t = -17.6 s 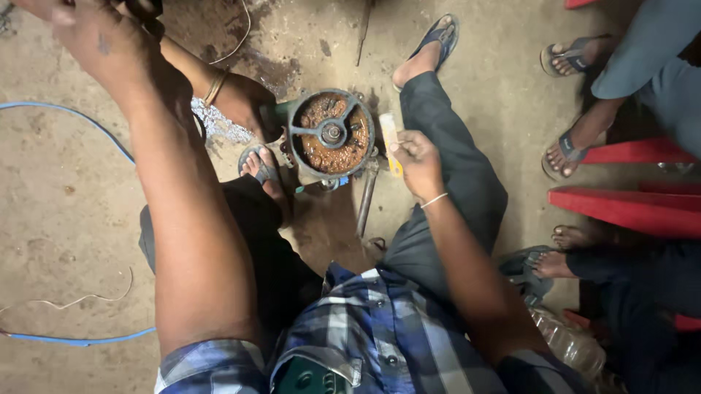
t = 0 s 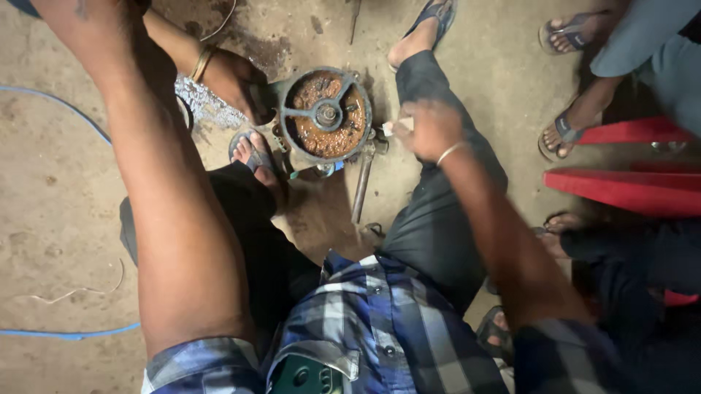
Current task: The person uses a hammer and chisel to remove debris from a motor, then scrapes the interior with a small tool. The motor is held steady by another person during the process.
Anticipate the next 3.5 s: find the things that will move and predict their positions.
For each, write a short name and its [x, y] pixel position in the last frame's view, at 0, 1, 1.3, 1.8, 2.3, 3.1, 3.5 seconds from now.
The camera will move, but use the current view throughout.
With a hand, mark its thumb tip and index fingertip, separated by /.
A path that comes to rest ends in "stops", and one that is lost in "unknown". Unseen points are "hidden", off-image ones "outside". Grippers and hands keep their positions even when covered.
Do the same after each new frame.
small yellow and white scraping tool: [399, 127] [381, 129] [377, 113] [377, 107] [380, 118] [383, 87] [386, 130]
right hand: [389, 126]/[406, 117] [381, 138]/[383, 119] [375, 118]/[375, 98] [377, 118]/[376, 97] [381, 123]/[381, 107] [382, 96]/[388, 77] [385, 135]/[391, 119]

